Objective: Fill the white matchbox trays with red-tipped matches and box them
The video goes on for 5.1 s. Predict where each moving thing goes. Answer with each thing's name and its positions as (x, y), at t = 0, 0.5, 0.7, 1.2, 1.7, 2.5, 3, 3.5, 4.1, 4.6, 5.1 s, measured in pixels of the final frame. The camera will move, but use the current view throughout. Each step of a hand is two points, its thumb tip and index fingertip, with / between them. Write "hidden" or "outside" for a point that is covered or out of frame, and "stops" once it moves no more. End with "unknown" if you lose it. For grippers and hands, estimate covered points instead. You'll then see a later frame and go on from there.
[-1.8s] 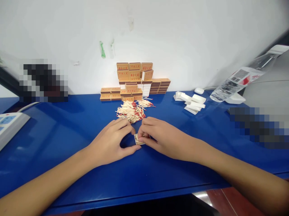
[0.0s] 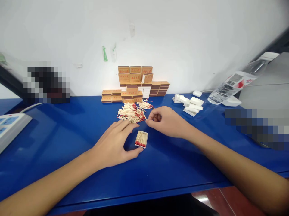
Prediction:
red-tipped match: (145, 117) (142, 139) (143, 138) (132, 145) (133, 144) (147, 138) (147, 146) (147, 144) (143, 142) hidden hidden
left hand: (141, 147)/(140, 129) (145, 150)/(136, 137) (144, 150)/(135, 136) (140, 148)/(134, 137) (140, 148)/(140, 134) (146, 157)/(136, 136) (142, 150)/(141, 141) (143, 150)/(142, 142) (140, 149)/(142, 138) (144, 152)/(139, 135) (143, 152)/(140, 137)
right hand: (148, 124)/(151, 127) (144, 140)/(147, 145) (144, 137)/(148, 144) (139, 143)/(141, 143) (140, 143)/(143, 145) (152, 137)/(155, 139) (154, 147)/(157, 147) (154, 143)/(157, 144) (149, 138)/(151, 142) (152, 139)/(155, 144) (151, 144)/(143, 148)

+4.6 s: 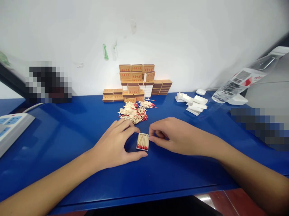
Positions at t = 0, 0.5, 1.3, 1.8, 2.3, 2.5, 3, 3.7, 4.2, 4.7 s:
small bunch of red-tipped matches: hidden hidden hidden hidden hidden hidden (150, 105) (150, 120) (144, 139) (145, 140)
left hand: (145, 152)/(141, 135) (144, 152)/(142, 137) (142, 145)/(139, 136) (143, 148)/(137, 137) (145, 155)/(133, 143) (145, 156)/(133, 144) (146, 157)/(132, 145) (140, 147)/(137, 135) (142, 150)/(142, 137) (143, 151)/(142, 139)
right hand: (154, 139)/(157, 144) (152, 144)/(145, 148) (159, 103)/(158, 105) (148, 105)/(152, 104) (153, 101)/(158, 104) (149, 101)/(152, 102) (149, 104)/(150, 103) (147, 119)/(157, 122) (142, 138)/(148, 142) (144, 135)/(150, 139)

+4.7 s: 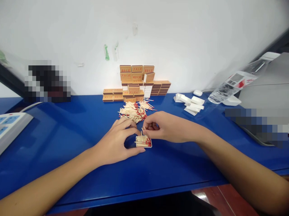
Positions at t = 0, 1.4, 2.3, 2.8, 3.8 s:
left hand: (144, 150)/(143, 138) (142, 141)/(142, 143) (139, 138)/(140, 139) (139, 137)/(138, 140) (138, 139)/(136, 141)
right hand: (145, 134)/(151, 138) (145, 131)/(152, 135) (144, 129)/(148, 132) (144, 132)/(150, 136) (145, 130)/(150, 133)

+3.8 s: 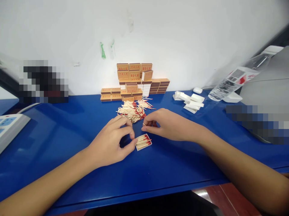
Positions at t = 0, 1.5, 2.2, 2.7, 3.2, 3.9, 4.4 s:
red-tipped match: hidden hidden hidden (148, 116) (145, 136) (145, 126) (141, 135)
left hand: (135, 138)/(133, 141) (139, 145)/(139, 137) (137, 139)/(138, 143) (140, 139)/(142, 137) (143, 146)/(141, 136) (141, 144)/(142, 135) (141, 143)/(142, 134)
right hand: (142, 129)/(148, 133) (145, 136)/(146, 138) (156, 139)/(156, 142) (156, 118)/(156, 119) (147, 141)/(150, 140) (149, 128)/(152, 128) (142, 137)/(145, 136)

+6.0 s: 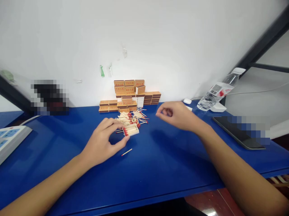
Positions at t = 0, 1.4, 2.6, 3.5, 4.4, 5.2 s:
white tray filled with matches: (131, 130) (137, 145) (137, 144) (138, 142) (142, 129) (140, 125)
brown matchbox sleeve: (156, 93) (156, 93) (152, 93) (126, 126) (128, 132) (127, 128)
left hand: (127, 136)/(127, 128) (133, 150)/(135, 143) (134, 151)/(134, 142) (127, 134)/(126, 122) (127, 138)/(129, 124) (126, 135)/(127, 129)
right hand: (158, 115)/(159, 117) (150, 114)/(150, 117) (156, 94)/(158, 91) (139, 141)/(139, 129) (146, 133)/(143, 126) (143, 128)/(142, 120)

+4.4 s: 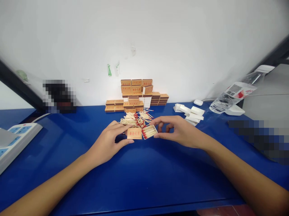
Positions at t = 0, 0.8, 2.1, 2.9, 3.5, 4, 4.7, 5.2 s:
brown matchbox sleeve: (135, 133) (134, 129) (136, 126) (117, 106) (118, 109) (118, 108) stops
left hand: (134, 140)/(136, 125) (133, 136)/(134, 130) (134, 132)/(136, 128) (117, 107)/(116, 104) (117, 107)/(116, 106) (118, 112)/(117, 108) (115, 114)/(113, 113) (117, 121)/(117, 122)
right hand: (154, 135)/(151, 128) (151, 130)/(150, 121) (140, 144)/(136, 120) (154, 127)/(149, 125) (155, 124)/(151, 125) (156, 124)/(152, 125) (189, 106)/(190, 105) (182, 110)/(186, 106)

